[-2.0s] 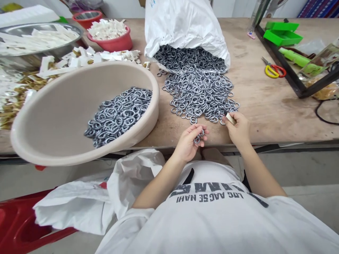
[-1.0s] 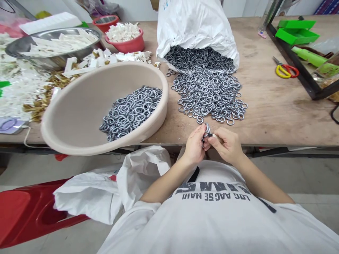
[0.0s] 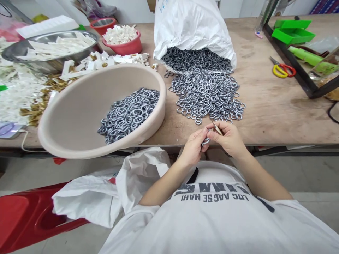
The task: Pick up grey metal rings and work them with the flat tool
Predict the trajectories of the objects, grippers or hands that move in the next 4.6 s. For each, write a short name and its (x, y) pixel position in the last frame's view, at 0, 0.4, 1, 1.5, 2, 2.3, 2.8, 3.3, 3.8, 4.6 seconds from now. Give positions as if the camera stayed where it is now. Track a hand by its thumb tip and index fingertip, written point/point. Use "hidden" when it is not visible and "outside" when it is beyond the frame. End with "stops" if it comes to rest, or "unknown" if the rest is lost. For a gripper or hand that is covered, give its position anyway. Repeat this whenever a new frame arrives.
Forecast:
flat blade tool with pale handle: (217, 128) (211, 137) (228, 122) (217, 132) (209, 138) (208, 138) (198, 122) (204, 120) (214, 128) (208, 135)
bunch of grey metal rings: (206, 140) (203, 137) (201, 138) (207, 137) (203, 137) (204, 138) (182, 141) (185, 140) (197, 129) (199, 133)
left hand: (208, 128)/(209, 137) (204, 126)/(203, 138) (202, 127)/(206, 129) (209, 128)/(207, 136) (205, 125)/(203, 135) (206, 127)/(205, 137) (182, 130)/(183, 135) (188, 123)/(186, 128) (201, 126)/(202, 130) (197, 126)/(198, 135)
right hand: (207, 133)/(207, 129) (207, 141)/(212, 146) (224, 124)/(227, 123) (209, 132)/(210, 131) (205, 142)/(212, 144) (206, 139)/(214, 144) (199, 125)/(200, 122) (202, 122)/(203, 121) (205, 128)/(205, 131) (200, 136)/(205, 135)

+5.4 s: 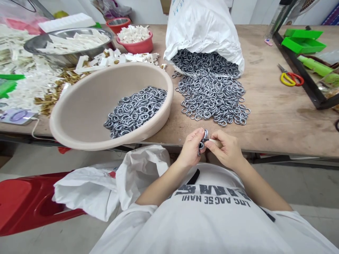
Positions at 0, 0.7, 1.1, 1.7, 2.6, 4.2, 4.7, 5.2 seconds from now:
flat blade tool with pale handle: (210, 141) (213, 141) (222, 126) (210, 138) (203, 139) (215, 111) (216, 111) (246, 82)
bunch of grey metal rings: (203, 140) (205, 140) (207, 145) (201, 142) (196, 147) hidden hidden hidden
left hand: (206, 129)/(204, 138) (206, 130)/(205, 139) (208, 133)/(206, 144) (204, 130)/(204, 138) (195, 137)/(200, 146) unknown
right hand: (207, 143)/(211, 143) (208, 143)/(212, 145) (217, 129)/(219, 134) (207, 141)/(211, 144) (196, 140)/(197, 138) (208, 110)/(206, 112) (210, 110)/(207, 111) (246, 82)/(240, 85)

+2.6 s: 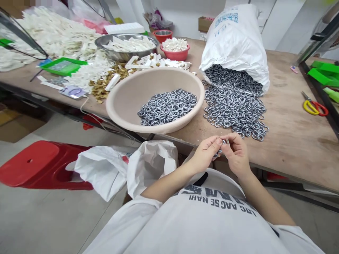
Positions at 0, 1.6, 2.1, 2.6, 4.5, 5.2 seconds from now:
flat blade tool with pale handle: (228, 143) (238, 122) (239, 122) (270, 102) hidden hidden
loose pile of grey metal rings: (234, 110) (234, 110) (234, 110) (240, 109) (233, 117) (229, 122)
right hand: (222, 143)/(221, 141) (232, 119)/(229, 120) (234, 119)/(230, 120) (271, 102)/(263, 104) (247, 97)/(244, 100) unknown

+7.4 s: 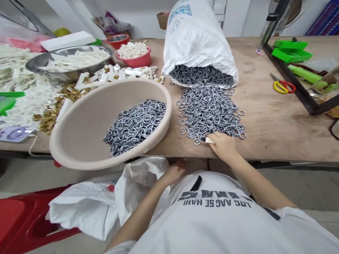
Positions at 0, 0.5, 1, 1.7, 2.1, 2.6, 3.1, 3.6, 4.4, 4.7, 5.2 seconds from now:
flat blade tool with pale handle: (209, 140) (218, 140) (216, 147) (221, 148) (213, 160) (209, 141) (215, 152) (217, 150) (215, 144) (201, 139) (215, 148)
bunch of grey metal rings: hidden hidden (208, 152) (212, 155) (210, 155) (197, 153) (204, 149) (208, 158) (209, 165) (184, 151) (196, 147)
right hand: (210, 141)/(208, 139) (213, 143)/(212, 137) (208, 148)/(206, 149) (214, 150)/(210, 151) (214, 162)/(215, 167) (207, 145)/(209, 141) (207, 154)/(207, 154) (210, 154)/(207, 152) (212, 148)/(213, 152) (202, 141)/(202, 138) (206, 147)/(207, 153)

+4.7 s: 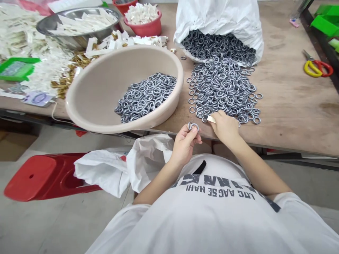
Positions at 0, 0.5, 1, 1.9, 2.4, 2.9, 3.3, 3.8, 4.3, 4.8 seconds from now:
flat blade tool with pale handle: (211, 119) (226, 127) (224, 133) (215, 135) (208, 120) (223, 137) (225, 137) (225, 133) (211, 141) (218, 134)
bunch of grey metal rings: (193, 127) (206, 124) (209, 128) (209, 132) (184, 126) (208, 130) (208, 132) (211, 138) (206, 133) (205, 133)
left hand: (197, 128)/(196, 129) (212, 130)/(211, 125) (214, 129)/(213, 130) (207, 127)/(208, 138) (189, 125)/(189, 128) (213, 131)/(213, 131) (209, 130)/(211, 136) (211, 134)/(212, 143) (205, 129)/(205, 139) (204, 129)/(204, 140)
right hand: (211, 121)/(212, 119) (217, 125)/(216, 131) (216, 133)/(212, 127) (214, 137)/(215, 140) (207, 121)/(207, 120) (214, 136)/(214, 136) (213, 138)/(212, 132) (214, 135)/(216, 138) (208, 144)/(213, 145) (216, 134)/(218, 138)

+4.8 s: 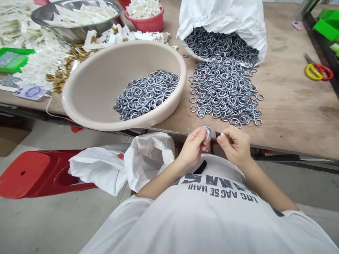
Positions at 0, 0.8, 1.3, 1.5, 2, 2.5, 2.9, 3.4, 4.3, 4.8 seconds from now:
flat blade tool with pale handle: (220, 134) (218, 117) (216, 129) (215, 133) (216, 129) (208, 138) (212, 130) (207, 118) (222, 119) (217, 129)
bunch of grey metal rings: (207, 133) (190, 125) (200, 128) (202, 129) (203, 131) (200, 129) (200, 132) (189, 127) (197, 122) (204, 124)
left hand: (206, 129)/(205, 140) (193, 124)/(193, 127) (204, 127)/(204, 131) (204, 127)/(206, 133) (206, 129)/(205, 135) (204, 127)/(202, 133) (206, 132)/(203, 137) (193, 126)/(193, 127) (196, 119)/(198, 118) (207, 123)/(207, 130)
right hand: (218, 135)/(219, 139) (213, 120)/(213, 121) (207, 132)/(208, 134) (206, 135)/(207, 136) (209, 133)/(210, 131) (204, 142)/(210, 144) (211, 132)/(216, 139) (206, 121)/(208, 118) (215, 120)/(216, 125) (209, 130)/(211, 129)

